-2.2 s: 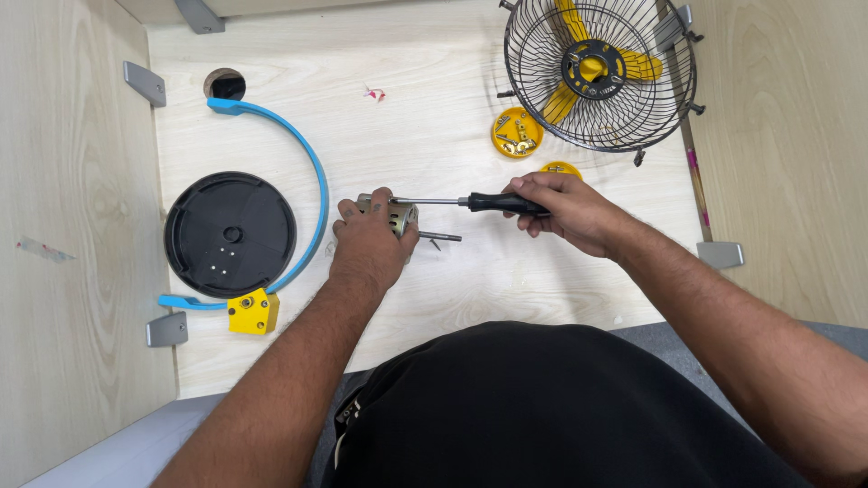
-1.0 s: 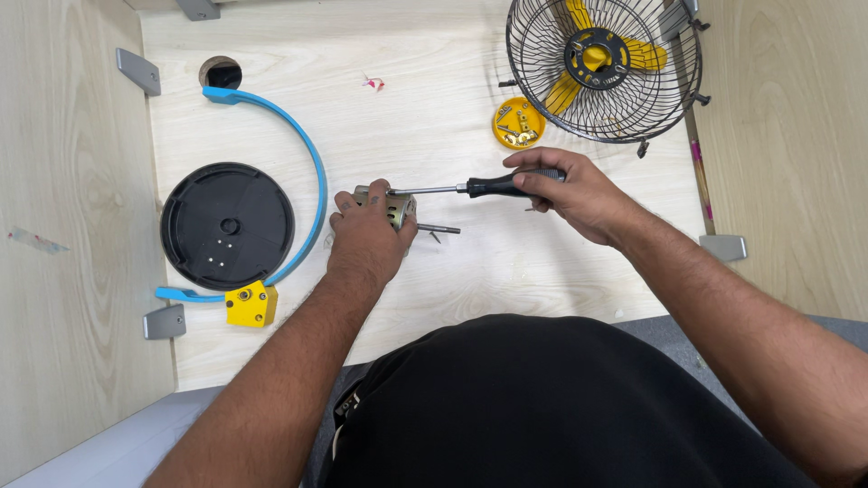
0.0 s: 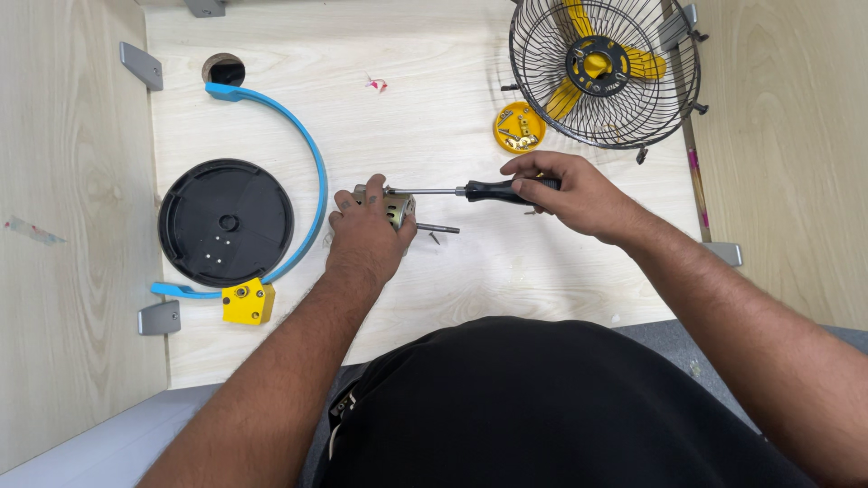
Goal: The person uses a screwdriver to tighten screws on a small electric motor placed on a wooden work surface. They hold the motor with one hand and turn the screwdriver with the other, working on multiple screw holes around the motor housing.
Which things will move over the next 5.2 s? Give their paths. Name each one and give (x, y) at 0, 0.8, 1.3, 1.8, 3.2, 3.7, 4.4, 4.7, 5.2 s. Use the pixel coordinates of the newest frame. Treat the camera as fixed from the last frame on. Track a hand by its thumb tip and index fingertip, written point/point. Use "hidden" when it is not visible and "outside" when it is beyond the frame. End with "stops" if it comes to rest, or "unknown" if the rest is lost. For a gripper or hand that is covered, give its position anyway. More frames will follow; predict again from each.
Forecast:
right hand: (514, 185)/(504, 174) (507, 201)/(506, 182) (516, 178)/(501, 179) (523, 165)/(503, 182) (529, 162)/(507, 190) (527, 171)/(512, 192) (523, 162)/(512, 173) (529, 167)/(515, 182) (510, 188)/(512, 172)

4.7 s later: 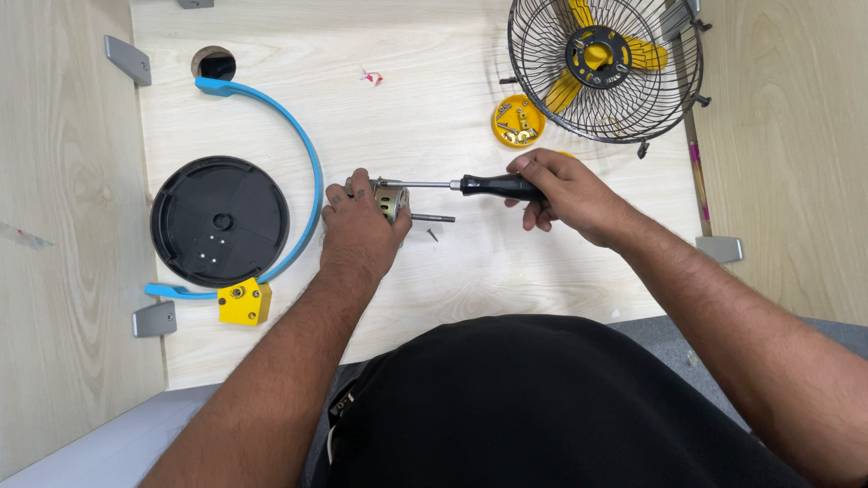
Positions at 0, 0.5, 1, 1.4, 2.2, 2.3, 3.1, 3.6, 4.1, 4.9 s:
right hand: (525, 160)/(512, 176) (506, 183)/(508, 166) (512, 166)/(509, 154) (520, 160)/(516, 185) (520, 171)/(513, 159) (518, 169)/(511, 163) (515, 193)/(511, 187) (533, 168)/(511, 189) (516, 183)/(508, 178) (527, 168)/(518, 194)

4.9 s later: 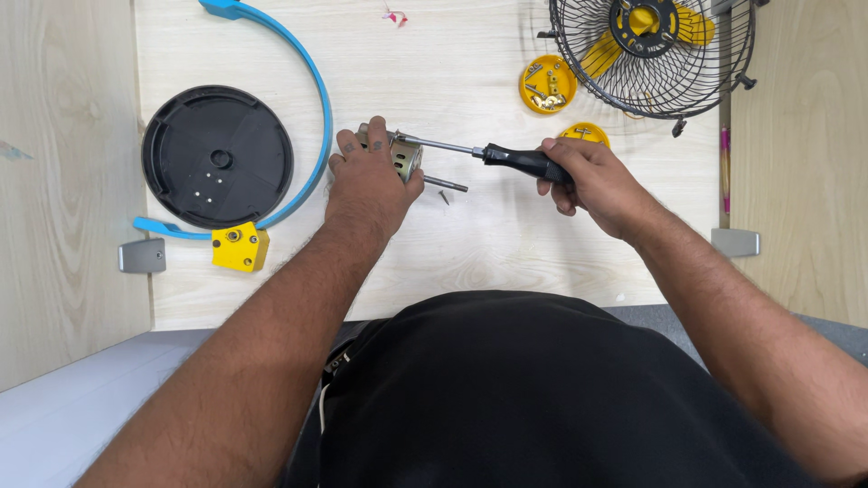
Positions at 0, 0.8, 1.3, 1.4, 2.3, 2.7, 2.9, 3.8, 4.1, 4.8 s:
right hand: (549, 139)/(535, 168) (532, 160)/(532, 149) (531, 151)/(533, 139) (536, 140)/(528, 147) (547, 134)/(528, 150) (541, 154)/(536, 144) (535, 147)/(528, 139) (549, 129)/(542, 170) (548, 131)/(537, 163) (542, 132)/(537, 166)

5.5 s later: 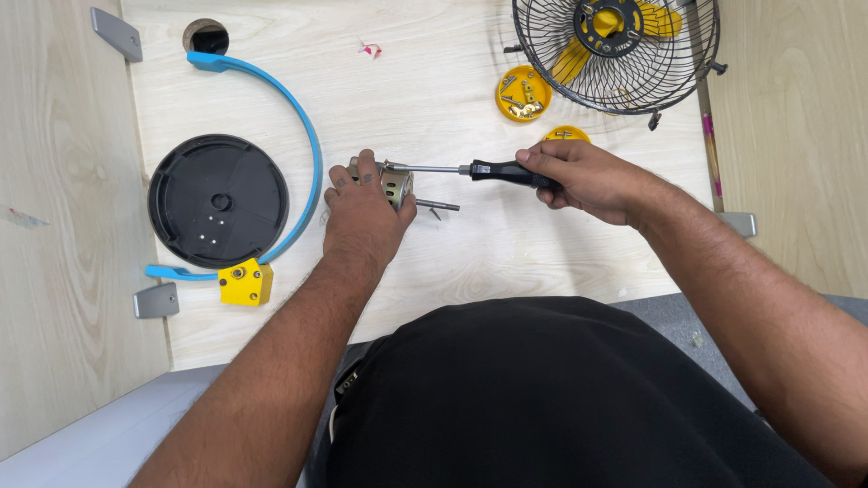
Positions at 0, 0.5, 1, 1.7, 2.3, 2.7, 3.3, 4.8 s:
right hand: (520, 150)/(525, 182) (520, 151)/(516, 175) (514, 177)/(514, 165) (508, 181)/(534, 197) (508, 184)/(532, 194) (510, 181)/(531, 194) (535, 149)/(536, 174) (527, 146)/(535, 172)

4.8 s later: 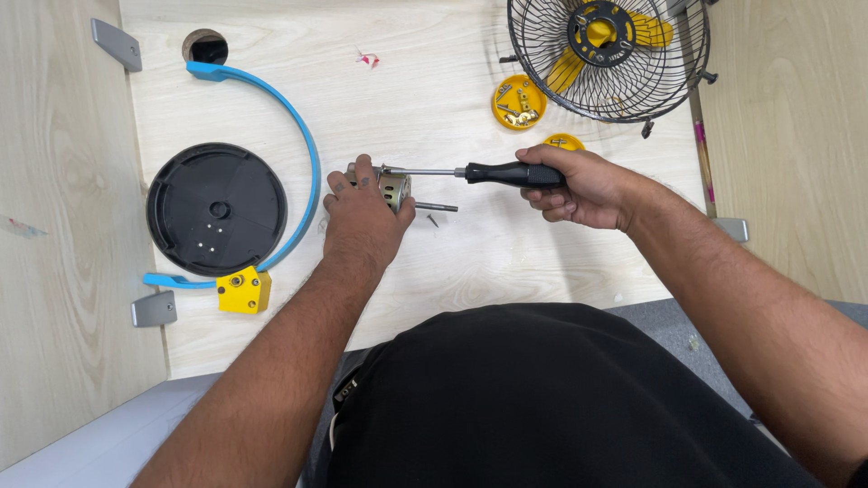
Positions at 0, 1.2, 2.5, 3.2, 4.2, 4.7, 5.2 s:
right hand: (522, 150)/(530, 176) (522, 155)/(530, 180) (521, 145)/(533, 178) (516, 159)/(523, 170) (518, 164)/(519, 154) stops

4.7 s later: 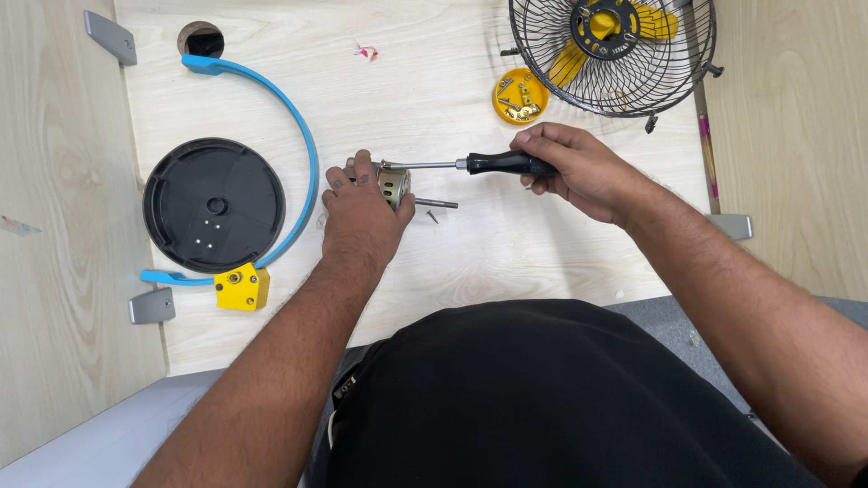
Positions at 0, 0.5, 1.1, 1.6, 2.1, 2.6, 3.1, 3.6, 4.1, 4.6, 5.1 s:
right hand: (526, 134)/(511, 148) (520, 142)/(516, 148) (523, 136)/(513, 137) (525, 128)/(517, 155) (531, 139)/(530, 172) (527, 133)/(528, 165) stops

